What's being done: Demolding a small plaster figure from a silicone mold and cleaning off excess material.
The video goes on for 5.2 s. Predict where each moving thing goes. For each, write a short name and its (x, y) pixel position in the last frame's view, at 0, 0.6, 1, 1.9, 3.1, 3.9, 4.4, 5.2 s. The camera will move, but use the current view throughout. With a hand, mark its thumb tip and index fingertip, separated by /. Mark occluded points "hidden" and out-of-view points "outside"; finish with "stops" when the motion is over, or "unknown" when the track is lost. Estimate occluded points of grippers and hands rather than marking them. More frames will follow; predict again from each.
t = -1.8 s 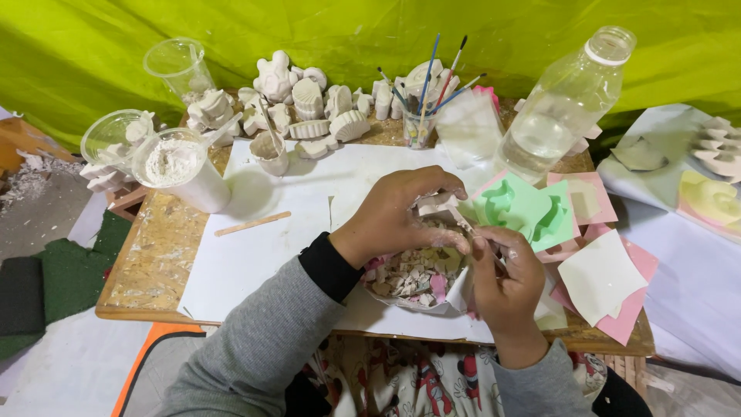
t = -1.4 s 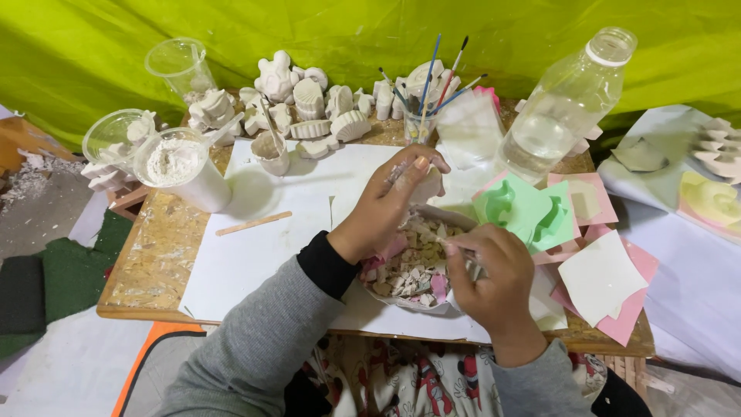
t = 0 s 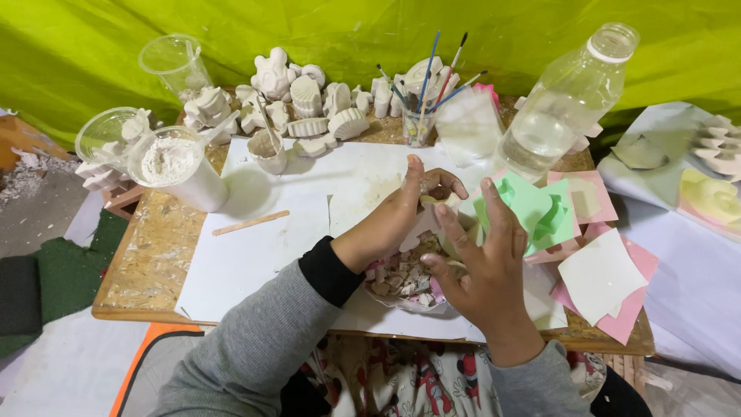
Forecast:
small white plaster dolphin figure: (431, 218) (436, 226) (443, 222) (450, 211) (440, 200) (451, 219) (441, 198) (450, 226)
left hand: (416, 150)/(473, 194) (414, 153)/(469, 200) (443, 169)/(478, 201) (460, 197)/(473, 183) (431, 168)/(464, 163) (455, 186)/(477, 186) (432, 153)/(466, 158) (451, 177)/(480, 196)
right hand: (423, 254)/(438, 204) (417, 267)/(421, 223) (418, 263)/(436, 227) (427, 252)/(442, 226) (432, 246)/(450, 215) (436, 252)/(445, 228) (484, 242)/(461, 258) (469, 244)/(496, 250)

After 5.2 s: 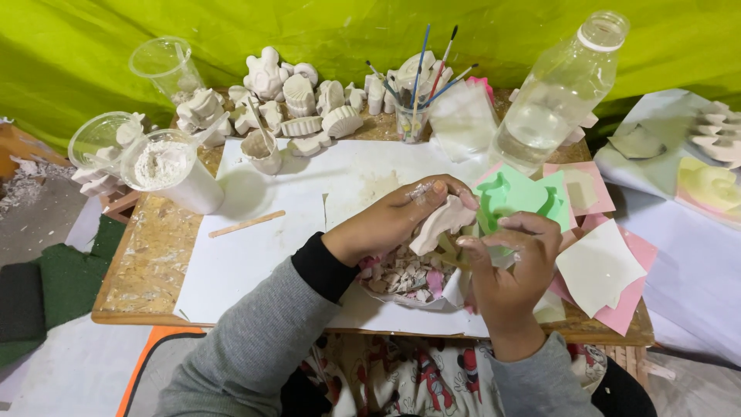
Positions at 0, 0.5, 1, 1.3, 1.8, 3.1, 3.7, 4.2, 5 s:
small white plaster dolphin figure: (443, 222) (447, 228) (449, 234) (439, 216) (433, 232) (423, 235) (451, 222) (480, 194) (466, 203)
left hand: (443, 172)/(473, 191) (460, 176)/(470, 218) (455, 196)/(473, 195) (438, 174)/(464, 195) (453, 193)/(465, 224) (453, 188)/(467, 196) (451, 191)/(448, 165) (442, 169)/(445, 173) (458, 200)/(455, 172)
right hand: (463, 240)/(491, 245) (429, 257)/(442, 241) (429, 269)/(422, 252) (473, 248)/(459, 233) (437, 252)/(446, 244) (445, 259)/(449, 248) (434, 247)/(473, 204) (476, 223)/(492, 196) (488, 233)/(490, 206)

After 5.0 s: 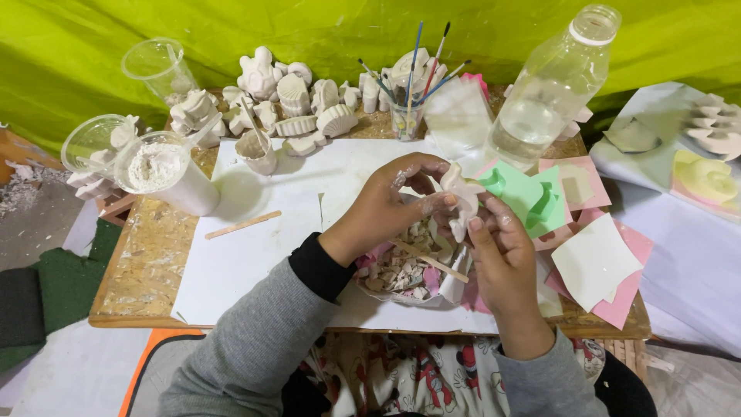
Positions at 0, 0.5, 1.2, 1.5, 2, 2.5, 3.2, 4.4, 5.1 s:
small white plaster dolphin figure: (461, 199) (468, 201) (471, 202) (473, 203) (453, 199) (449, 212) (458, 231) (435, 252) (441, 228)
left hand: (452, 197)/(449, 168) (465, 243)/(463, 162) (452, 226)/(462, 178) (442, 180)/(445, 189) (456, 205)/(462, 174) (425, 166)/(418, 169) (428, 193)/(462, 224) (434, 267)/(472, 179) (452, 267)/(485, 180)
right hand: (484, 229)/(486, 201) (479, 227)/(486, 200) (480, 228)/(494, 204) (482, 223)/(491, 201) (466, 229)/(472, 197) (475, 232)/(471, 203) (493, 230)/(472, 205) (465, 247)/(442, 235) (472, 237)/(464, 222)

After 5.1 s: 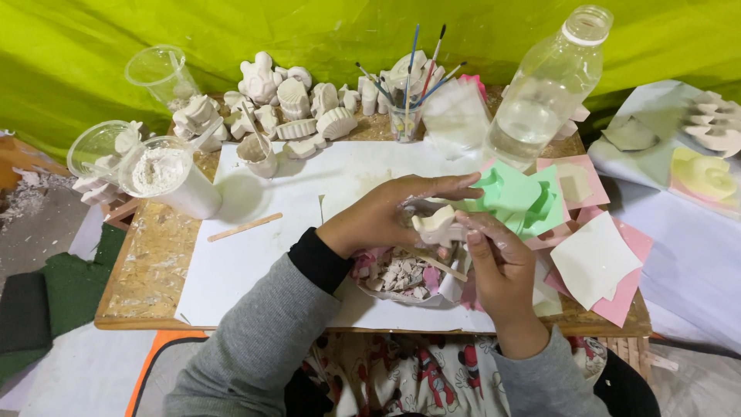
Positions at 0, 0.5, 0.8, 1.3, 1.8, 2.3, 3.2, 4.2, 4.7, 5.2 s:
small white plaster dolphin figure: (440, 227) (448, 234) (449, 229) (442, 220) (417, 196) (416, 197) (442, 217) (443, 190) (440, 187) (440, 196)
left hand: (450, 266)/(481, 179) (453, 268)/(479, 214) (454, 260)/(475, 204) (451, 256)/(465, 206) (423, 224)/(444, 190) (413, 223)/(434, 187) (445, 245)/(441, 211) (430, 192)/(449, 167) (427, 184)/(452, 159) (434, 211)/(448, 165)
right hand: (471, 235)/(463, 221) (504, 236)/(478, 227) (466, 246)/(470, 214) (471, 227)/(473, 216) (455, 247)/(464, 208) (444, 238)/(451, 238) (425, 241)/(435, 250) (430, 252)/(458, 197) (428, 247)/(452, 197) (479, 239)/(474, 222)

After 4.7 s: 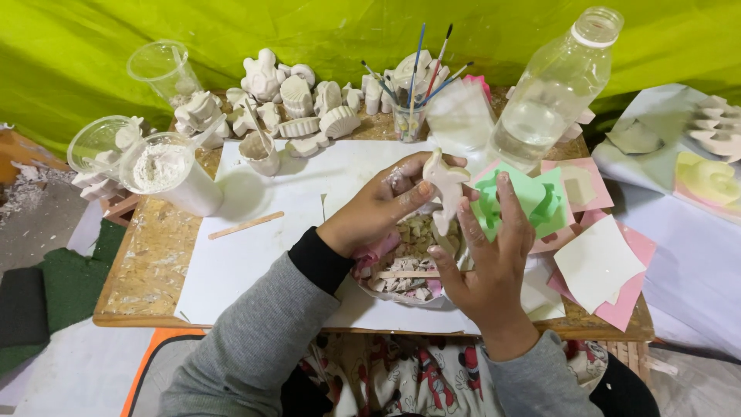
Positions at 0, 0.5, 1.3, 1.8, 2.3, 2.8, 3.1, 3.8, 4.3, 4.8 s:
small white plaster dolphin figure: (446, 188) (446, 196) (460, 220) (478, 211) (491, 215) (489, 212) (480, 209) (463, 207) (350, 105) (345, 119)
left hand: (434, 184)/(458, 160) (440, 212)/(454, 165) (458, 233)/(467, 192) (459, 234)/(469, 181) (464, 269)/(473, 239) (464, 230)/(461, 224) (458, 224)/(454, 194) (459, 222)/(472, 190) (358, 118)/(342, 84) (347, 129)/(347, 111)
right hand: (432, 248)/(458, 198) (484, 241)/(479, 223) (483, 233)/(479, 222) (517, 221)/(515, 214) (524, 218)/(515, 216) (523, 217)/(516, 216) (517, 217)/(514, 215) (478, 232)/(482, 215) (485, 240)/(484, 219) (481, 241)/(478, 222)

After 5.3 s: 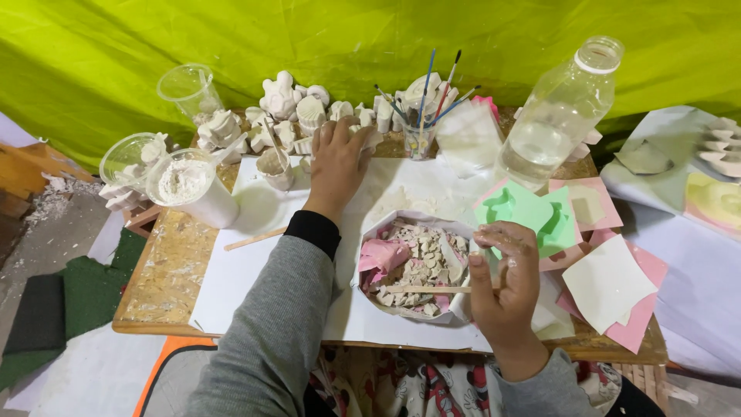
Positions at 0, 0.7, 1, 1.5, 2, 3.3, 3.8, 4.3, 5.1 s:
small white plaster dolphin figure: (370, 138) (359, 143) (360, 144) (361, 140) (364, 149) (354, 144) (358, 144) (357, 151) (362, 151)
white paper sheet: (609, 283) (609, 283) (609, 283) (609, 283) (609, 283) (597, 279) (720, 168) (597, 193) (673, 206)
pink paper square with pale center: (586, 205) (586, 205) (586, 205) (586, 205) (586, 205) (586, 205) (586, 205) (586, 205) (646, 190)
left hand: (371, 149)/(370, 128) (351, 156)/(354, 124) (353, 147)/(357, 132) (357, 149)/(359, 130) (363, 159)/(364, 135) (367, 141)/(365, 129) (372, 142)/(372, 133) (374, 147)/(380, 138) (379, 150)/(383, 141)
right hand: (477, 254)/(482, 238) (464, 258)/(471, 239) (454, 255)/(461, 240) (452, 257)/(456, 242) (453, 269)/(459, 255) (564, 308)/(590, 260) (688, 218)/(697, 193) (580, 248)/(577, 213) (659, 210)/(646, 205)

